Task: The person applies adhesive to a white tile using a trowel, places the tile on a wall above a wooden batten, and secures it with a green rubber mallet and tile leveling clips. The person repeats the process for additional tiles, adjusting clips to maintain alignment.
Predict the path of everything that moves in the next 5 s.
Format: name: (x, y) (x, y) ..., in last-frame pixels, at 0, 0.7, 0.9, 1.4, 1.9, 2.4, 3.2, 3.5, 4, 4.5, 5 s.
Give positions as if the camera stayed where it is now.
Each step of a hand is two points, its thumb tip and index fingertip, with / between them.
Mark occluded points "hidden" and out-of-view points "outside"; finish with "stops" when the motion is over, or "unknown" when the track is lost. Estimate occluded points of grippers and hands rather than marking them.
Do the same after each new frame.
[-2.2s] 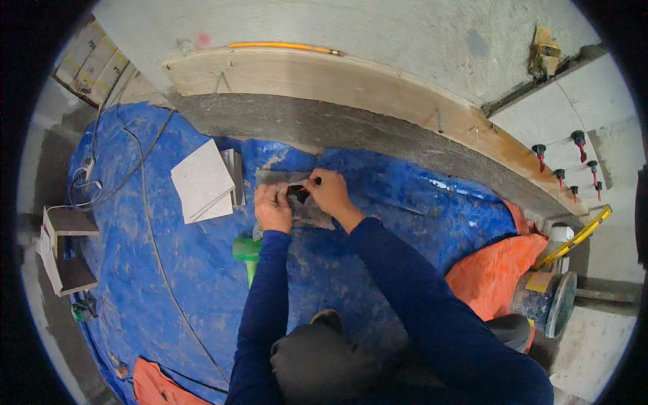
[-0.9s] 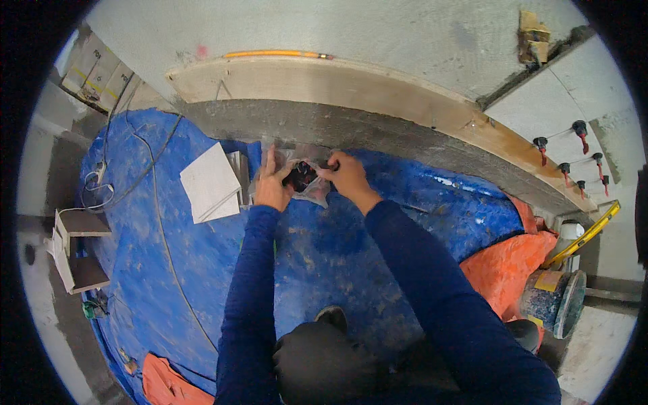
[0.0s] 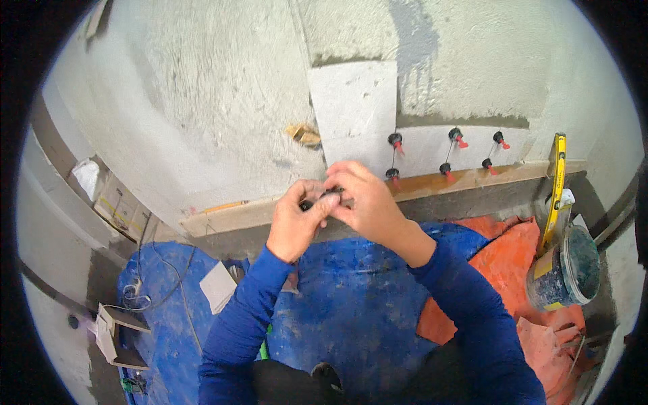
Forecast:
black and red tile leveling clip: (326, 194) (347, 154) (347, 153) (339, 158) (349, 155) (351, 152) (340, 153) (340, 152) (340, 150) (336, 145) (334, 143)
black and red tile leveling clip: (306, 206) (323, 173) hidden hidden hidden hidden hidden hidden hidden hidden hidden
left hand: (335, 202)/(326, 194) (349, 157)/(337, 140) (351, 158)/(345, 141) (343, 158)/(337, 145) (349, 157)/(358, 159) (331, 145)/(324, 154) (339, 80)/(341, 36) (343, 81)/(350, 41) (346, 80)/(354, 44) (349, 80)/(355, 44) (349, 72)/(354, 45)
right hand: (333, 208)/(333, 183) (365, 165)/(361, 161) (360, 170)/(355, 162) (353, 169)/(351, 165) (359, 165)/(361, 159) (362, 160)/(359, 170) (342, 165)/(336, 172) (343, 164)/(335, 172) (340, 162)/(331, 172) (340, 154)/(336, 165) (333, 156)/(338, 164)

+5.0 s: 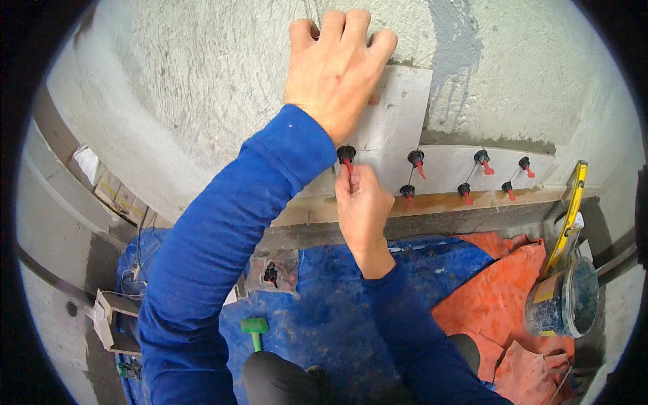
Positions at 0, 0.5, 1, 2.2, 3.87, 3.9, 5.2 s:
black and red tile leveling clip: hidden hidden hidden (326, 210) (402, 189) (403, 189) (388, 169)
left hand: (371, 76)/(382, 44) (371, 63)/(377, 43) (370, 73)/(379, 45) (321, 157)/(329, 175) (370, 193)/(358, 155) (376, 191)/(363, 157) (385, 120)/(409, 97)
right hand: (344, 169)/(349, 178) (345, 174)/(352, 175) (344, 177)/(349, 176) (349, 174)/(356, 175) (417, 196)/(412, 192) (417, 195)/(413, 191) (390, 180)/(384, 182)

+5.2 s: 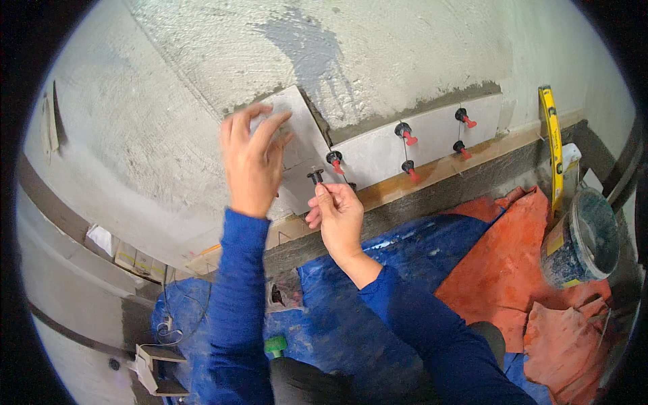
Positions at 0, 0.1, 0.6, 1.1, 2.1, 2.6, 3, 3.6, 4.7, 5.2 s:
black and red tile leveling clip: (316, 177) (316, 176) (317, 169) (318, 168) (315, 160) (315, 162) (314, 162) (312, 160) (314, 156) (313, 155)
left hand: (282, 143)/(286, 117) (287, 130)/(303, 101) (283, 123)/(304, 94) (284, 124)/(302, 94) (284, 124)/(301, 94) (284, 124)/(301, 94) (300, 160)/(300, 169) (291, 161)/(300, 163) (316, 155)/(317, 171) (317, 155)/(317, 172)
right hand: (319, 186)/(317, 189) (318, 184)/(316, 186) (318, 178)/(315, 180) (319, 176)/(316, 180) (320, 164)/(314, 166) (320, 168)/(315, 169) (319, 167)/(314, 172) (316, 167)/(309, 172) (318, 165)/(314, 173) (320, 165)/(315, 173)

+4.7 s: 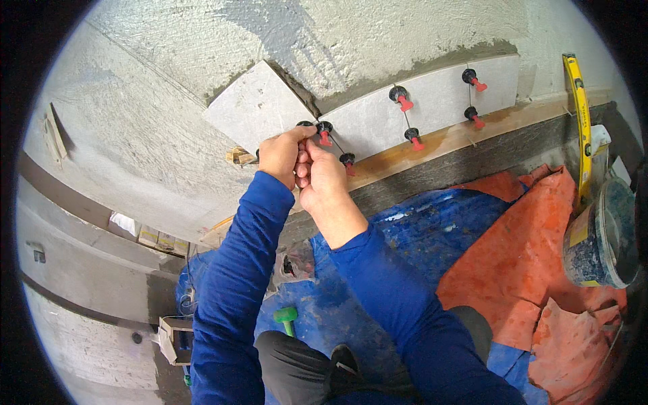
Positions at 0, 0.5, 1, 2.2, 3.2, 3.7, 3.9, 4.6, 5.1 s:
left hand: (309, 127)/(309, 143) (308, 127)/(310, 144) (285, 174)/(305, 184) (245, 167)/(250, 169) (303, 129)/(317, 127) (306, 129)/(318, 128) (306, 127)/(319, 127) (311, 125)/(321, 126) (312, 124)/(324, 126)
right hand: (311, 137)/(305, 145) (313, 137)/(306, 146) (322, 119)/(327, 139) (324, 122)/(341, 113) (312, 142)/(318, 143) stops

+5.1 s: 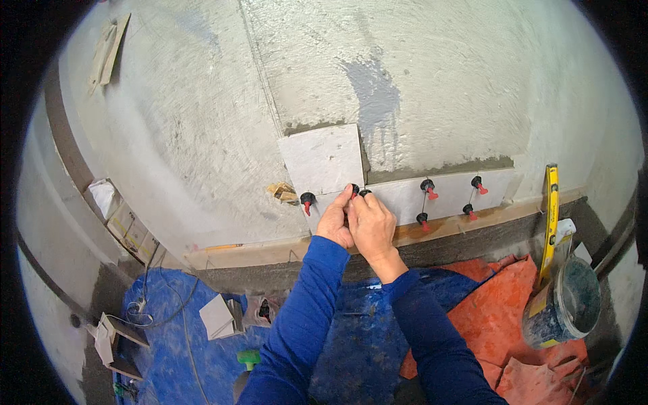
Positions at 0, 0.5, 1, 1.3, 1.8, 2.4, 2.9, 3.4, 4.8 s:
green rubber mallet: (249, 359) (249, 359) (249, 359) (249, 359) (249, 359) (249, 359) (249, 359) (249, 361) (391, 182)
left hand: (346, 187)/(355, 192) (325, 228)/(329, 225) (323, 226)/(319, 218) (322, 224)/(320, 217) (301, 226)/(299, 218) (197, 207)/(193, 194) (251, 322)/(241, 320) (247, 371)/(236, 373) (301, 201)/(295, 180)
right hand: (352, 204)/(357, 208) (378, 198)/(378, 181) (379, 193)/(370, 180) (380, 191)/(372, 176) (379, 192)/(369, 174) (395, 165)/(405, 161) (459, 157)/(468, 160) (270, 320)/(269, 308) (384, 216)/(402, 184)

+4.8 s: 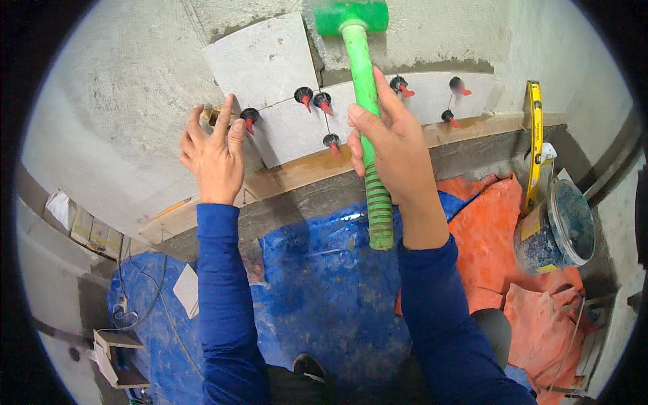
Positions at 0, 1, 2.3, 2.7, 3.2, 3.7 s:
black and red tile leveling clip: (249, 118) (249, 118) (249, 118) (256, 117) (264, 113) (267, 112)
green rubber mallet: (355, 46) (339, 66) (271, 49) (234, 64) (228, 63) (239, 56)
left hand: (242, 123)/(232, 101) (210, 117)/(198, 105) (252, 135)/(281, 129) (258, 120)/(276, 113) (269, 108)/(280, 108) (265, 106)/(272, 112)
right hand: (351, 110)/(368, 76) (361, 108)/(379, 70) (285, 132)/(304, 121) (257, 127)/(277, 117) (262, 124)/(277, 116) (261, 120)/(278, 115)

